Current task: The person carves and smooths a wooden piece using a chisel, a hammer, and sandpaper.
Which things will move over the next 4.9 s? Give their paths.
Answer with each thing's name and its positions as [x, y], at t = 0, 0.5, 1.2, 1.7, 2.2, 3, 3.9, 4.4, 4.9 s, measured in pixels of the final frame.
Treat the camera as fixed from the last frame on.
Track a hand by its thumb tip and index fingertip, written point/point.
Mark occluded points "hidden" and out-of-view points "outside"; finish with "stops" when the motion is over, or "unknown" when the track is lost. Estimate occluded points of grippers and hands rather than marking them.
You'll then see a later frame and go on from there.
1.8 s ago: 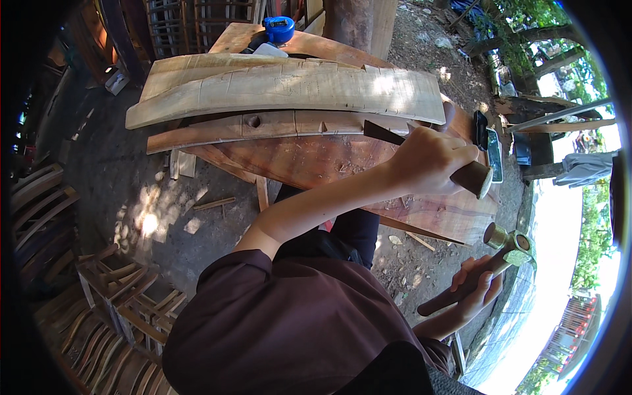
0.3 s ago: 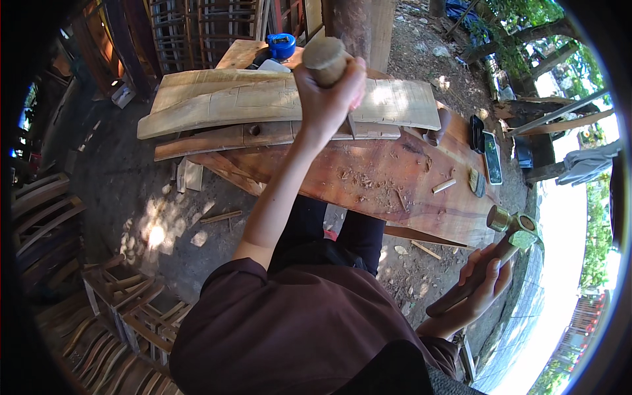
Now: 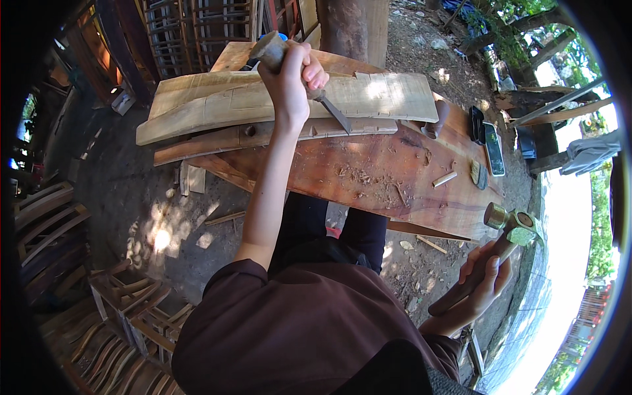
wood-handled chisel: [301, 81] [291, 101] [280, 134] [272, 148] [269, 151] [281, 142] [282, 139] [295, 156] [308, 156]
claw hammer: [497, 254] [494, 250] [483, 246] [480, 239] [478, 231] [223, 105] [268, 85] [460, 203] [460, 194]
left hand: [308, 44]/[302, 65] [288, 66]/[285, 86] [265, 104]/[267, 124] [242, 127]/[249, 144] [240, 131]/[247, 149] [289, 106]/[284, 140] [288, 111]/[287, 141] [282, 127]/[280, 148] [296, 131]/[294, 153]
right hand: [501, 257]/[486, 246] [497, 254]/[480, 247] [485, 247]/[471, 242] [479, 242]/[465, 238] [477, 233]/[463, 231] [235, 132]/[282, 95] [292, 130]/[324, 92] [449, 197]/[459, 175] [455, 196]/[459, 178]

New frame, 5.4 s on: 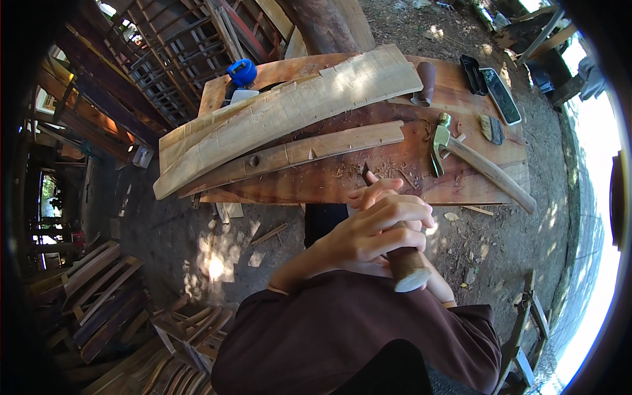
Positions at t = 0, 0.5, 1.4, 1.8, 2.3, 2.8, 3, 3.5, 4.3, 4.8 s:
wood-handled chisel: [395, 235] [430, 209] [430, 213] [516, 202] [482, 172] [510, 171] [510, 167] [486, 108] [487, 116] [487, 116]
claw hammer: [471, 158] [471, 158] [471, 158] [471, 158] [466, 156] [498, 157] [496, 154] [502, 160] stops
narrow curved wooden piece with a knot: [294, 153] [289, 156] [307, 161] [312, 161] [313, 159] [314, 159] [325, 158] [324, 159] [299, 165] [299, 165]
left hand: [414, 276]/[418, 239] [272, 175]/[261, 151] [287, 173]/[286, 156] [290, 175]/[292, 160] [290, 176]/[293, 160] [295, 175]/[296, 159] [306, 175]/[310, 160] [312, 175]/[314, 159] [245, 158]/[231, 109] [240, 120]/[231, 96]
right hand: [367, 218]/[359, 189] [426, 218]/[424, 194] [419, 221]/[419, 206] [507, 195]/[515, 185] [482, 174]/[479, 151] [506, 171]/[507, 154] [502, 168]/[504, 150] [476, 107]/[483, 96] [479, 150]/[477, 134] [455, 156]/[455, 142]

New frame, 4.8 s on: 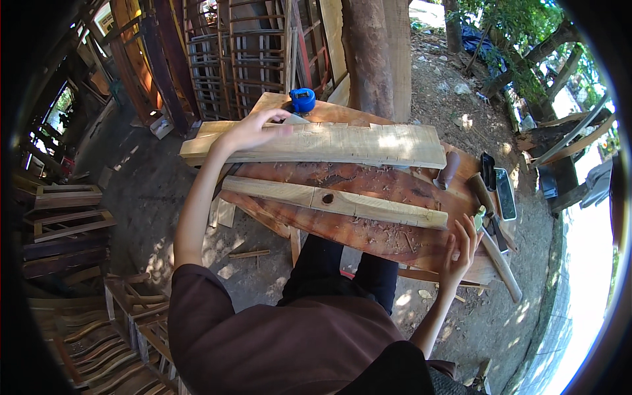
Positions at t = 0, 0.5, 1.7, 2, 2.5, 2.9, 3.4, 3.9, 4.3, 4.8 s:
gray sandpaper block: [295, 119] [294, 113] [341, 197] [274, 182] [344, 192] [294, 183] [262, 179] [349, 196] [229, 178] [376, 206]
left hand: [289, 139]/[288, 114] [295, 113]/[290, 108] [352, 221]/[353, 194] [290, 205]/[288, 180] [347, 216]/[353, 191] [302, 200]/[307, 180] [273, 191]/[276, 177] [358, 217]/[362, 192] [245, 187]/[243, 173] [375, 227]/[385, 208]
right hand: [454, 234]/[457, 223] [460, 237]/[461, 229] [411, 227]/[418, 209] stops

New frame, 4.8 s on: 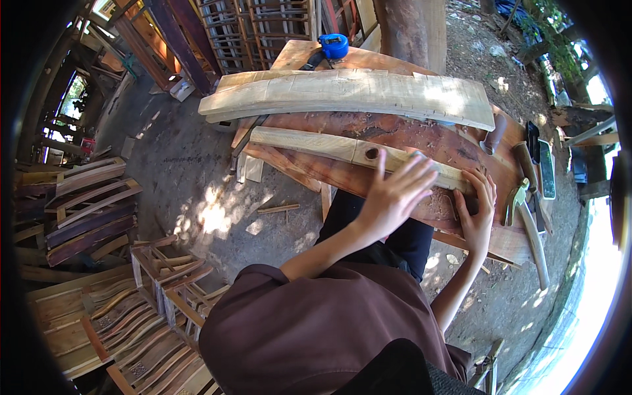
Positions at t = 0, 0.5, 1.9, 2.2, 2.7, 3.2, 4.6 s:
gray sandpaper block: [420, 166] [293, 133] [317, 142] [295, 135] [390, 152] [455, 169] [383, 149]
left hand: [418, 189]/[430, 169] [308, 148]/[311, 132] [325, 161]/[328, 143] [308, 149]/[308, 130] [395, 178]/[405, 157] [454, 199]/[469, 176] [387, 177]/[397, 152]
right hand: [460, 192]/[467, 174] [462, 193]/[469, 175] [462, 193]/[469, 175] [462, 194]/[470, 175] [462, 193]/[489, 168] [511, 199]/[511, 180] [509, 202]/[514, 181]

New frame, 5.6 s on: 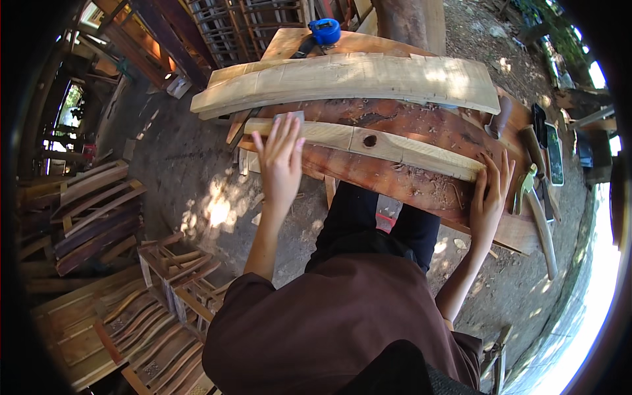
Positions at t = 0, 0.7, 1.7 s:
gray sandpaper block: [289, 121] [415, 142] [377, 134]
left hand: [309, 141]/[308, 121] [412, 170]/[421, 153] [380, 159]/[389, 143]
right hand: [485, 172]/[488, 157] [493, 181]/[492, 154] [454, 184]/[468, 161]

